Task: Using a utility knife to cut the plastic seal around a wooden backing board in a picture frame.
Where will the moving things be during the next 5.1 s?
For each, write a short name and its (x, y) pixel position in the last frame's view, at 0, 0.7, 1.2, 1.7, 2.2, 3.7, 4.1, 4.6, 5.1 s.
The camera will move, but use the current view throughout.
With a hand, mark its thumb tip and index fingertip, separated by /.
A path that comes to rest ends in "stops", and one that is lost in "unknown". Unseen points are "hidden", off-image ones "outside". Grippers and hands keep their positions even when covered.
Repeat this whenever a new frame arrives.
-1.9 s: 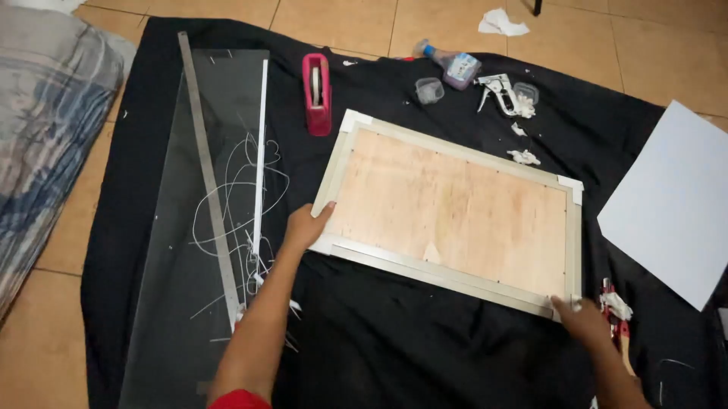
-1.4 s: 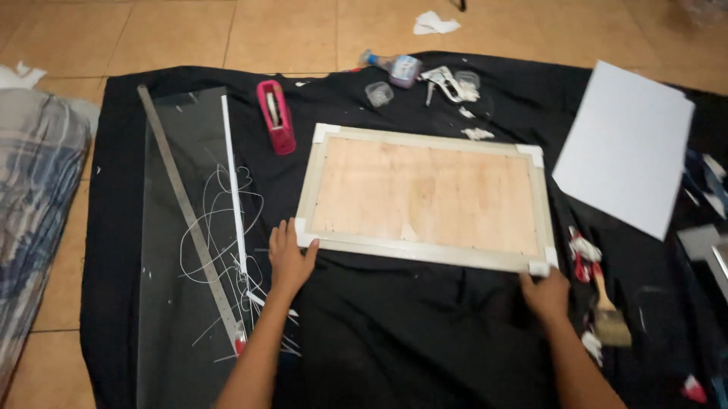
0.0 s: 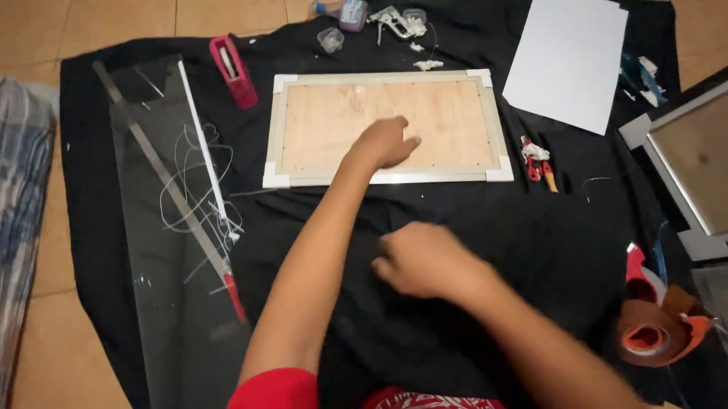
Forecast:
picture frame with wooden backing: (384, 127) (367, 130) (334, 154) (377, 137) (378, 123) (386, 67) (384, 46) (375, 60) (383, 68)
red utility knife: (530, 161) (530, 161) (498, 140) (560, 152) (489, 107) (550, 94) (551, 64) (597, 91) (580, 99)
crumpled white tissue: (536, 151) (536, 151) (536, 151) (564, 136) (561, 124) stops
left hand: (414, 140)/(402, 125) (283, 149)/(261, 151) (255, 169)/(241, 179) (278, 135)/(255, 143) (275, 127)/(260, 142) (253, 88)/(248, 80) (269, 68)/(255, 53) (233, 51)/(236, 56) (260, 52)/(245, 38)
right hand: (383, 264)/(399, 263) (483, 114)/(486, 117) (506, 149)/(507, 154) (547, 160)/(555, 163) (482, 116)/(491, 121) (543, 100)/(537, 99) (550, 58)/(537, 63) (614, 59)/(614, 56) (603, 57)/(592, 71)

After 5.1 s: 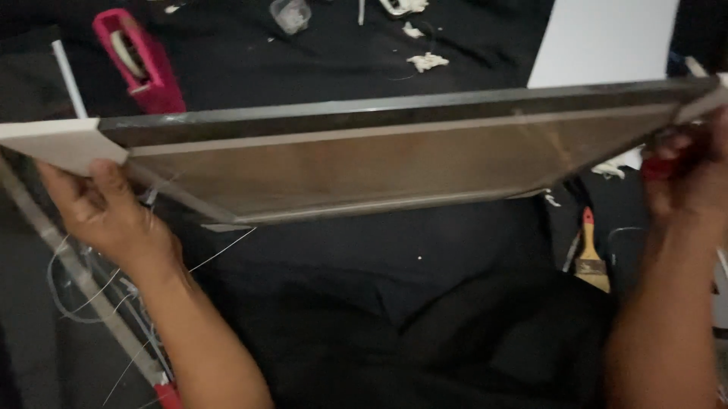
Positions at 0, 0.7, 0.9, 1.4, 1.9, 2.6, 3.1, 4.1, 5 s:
picture frame with wooden backing: (370, 159) (355, 160) (358, 175) (351, 174) (354, 178) (302, 154) (386, 169) (366, 178) (361, 192)
red utility knife: (662, 167) (576, 159) (557, 167) (526, 170) (525, 171) (581, 143) (601, 141) (559, 167) (537, 180)
left hand: (105, 160)/(55, 136) (176, 173)/(179, 174) (191, 177)/(189, 181) (202, 178)/(200, 181) (206, 175)/(207, 179) outside/(59, 284) (144, 196)/(169, 167) (184, 217)/(187, 191) (200, 221)/(192, 211)
right hand: outside/(698, 130) (574, 138)/(564, 151) (552, 150)/(547, 160) (520, 157)/(518, 171) (518, 160)/(519, 175) (620, 98)/(585, 110) (589, 155)/(593, 123) (545, 167)/(549, 156) (527, 180)/(527, 167)

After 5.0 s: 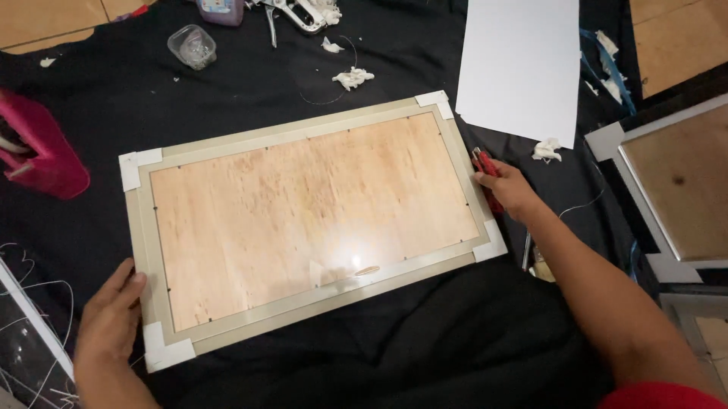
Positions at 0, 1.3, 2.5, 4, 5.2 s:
picture frame with wooden backing: (315, 217) (279, 215) (267, 229) stops
red utility knife: (487, 176) (352, 225) (155, 203) (157, 237) (171, 243)
left hand: (141, 280)/(133, 269) (135, 261)/(102, 238) (195, 358)/(142, 293) (196, 357)/(151, 290) (199, 356)/(155, 289)
right hand: (478, 178)/(476, 165) (355, 232)/(360, 235) (155, 219)/(156, 188) (149, 244)/(153, 216) (165, 248)/(168, 226)

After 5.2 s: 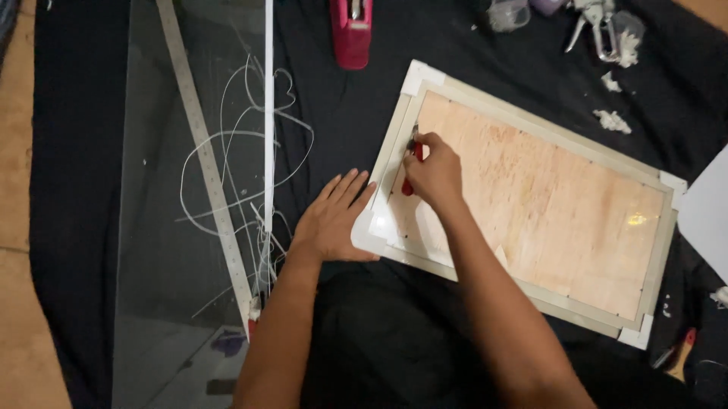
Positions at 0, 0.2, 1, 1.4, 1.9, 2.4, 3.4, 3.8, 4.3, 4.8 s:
red utility knife: (413, 157) (401, 197) (384, 235) (382, 238) (388, 251) (450, 239) (504, 293) (415, 243) (400, 233) (398, 231)
left hand: (378, 260)/(376, 183) (378, 262)/(378, 188) (376, 260)/(378, 192) (370, 257)/(378, 192) (378, 261)/(379, 192) (379, 256)/(380, 192) (386, 210)/(343, 174) (389, 218)/(349, 180) (385, 218)/(351, 179) (381, 219)/(354, 181)
right hand: (412, 158)/(417, 141) (399, 198)/(403, 179) (378, 244)/(390, 223) (373, 252)/(384, 231) (384, 254)/(388, 233) (457, 255)/(453, 223) (505, 311)/(502, 291) (431, 254)/(416, 233) (421, 246)/(404, 227) (420, 237)/(400, 223)

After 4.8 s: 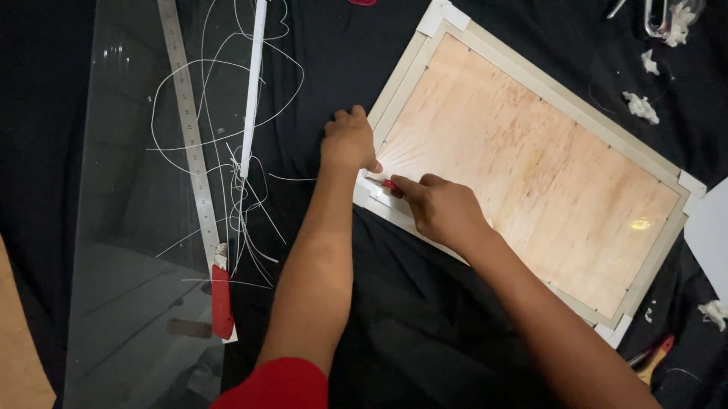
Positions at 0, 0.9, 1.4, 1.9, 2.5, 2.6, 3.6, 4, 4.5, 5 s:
red utility knife: (390, 185) (429, 199) (433, 203) (411, 191) (426, 200) (429, 203) (424, 201) (428, 202) (432, 206) (438, 208)
left hand: (377, 171)/(354, 125) (378, 169)/(356, 121) (378, 168)/(355, 120) (379, 173)/(356, 123) (376, 171)/(355, 124) (377, 172)/(355, 123) (399, 250)/(399, 176) (399, 255)/(397, 170) (422, 261)/(411, 178) (417, 259)/(403, 182)
right hand: (413, 196)/(395, 178) (451, 212)/(437, 196) (457, 216)/(439, 200) (433, 206)/(417, 186) (448, 216)/(429, 200) (451, 218)/(439, 200) (447, 219)/(430, 200) (450, 218)/(434, 201) (452, 221)/(437, 204) (458, 224)/(440, 208)

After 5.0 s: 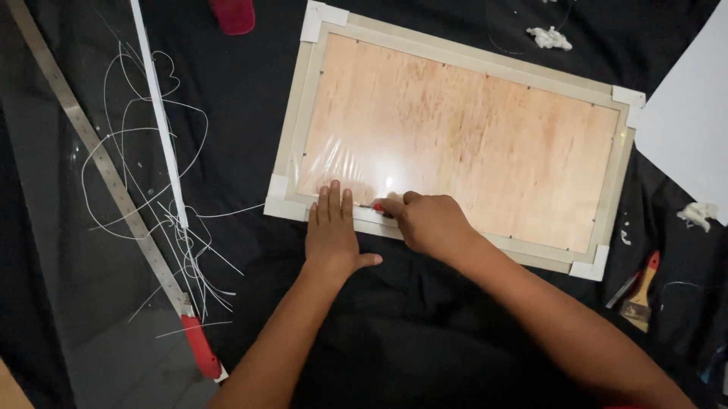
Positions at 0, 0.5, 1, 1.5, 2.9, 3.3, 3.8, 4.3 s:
red utility knife: (379, 207) (404, 211) (398, 211) (421, 213) (452, 212) (453, 212) (459, 215) (460, 215)
left hand: (382, 260)/(346, 191) (381, 258)/(347, 189) (385, 259)/(366, 190) (386, 256)/(369, 190) (451, 276)/(422, 195) (450, 270)/(424, 196) stops
right hand: (400, 217)/(383, 205) (429, 220)/(412, 212) (416, 225)/(405, 209) (439, 225)/(427, 210) (466, 222)/(454, 207) stops

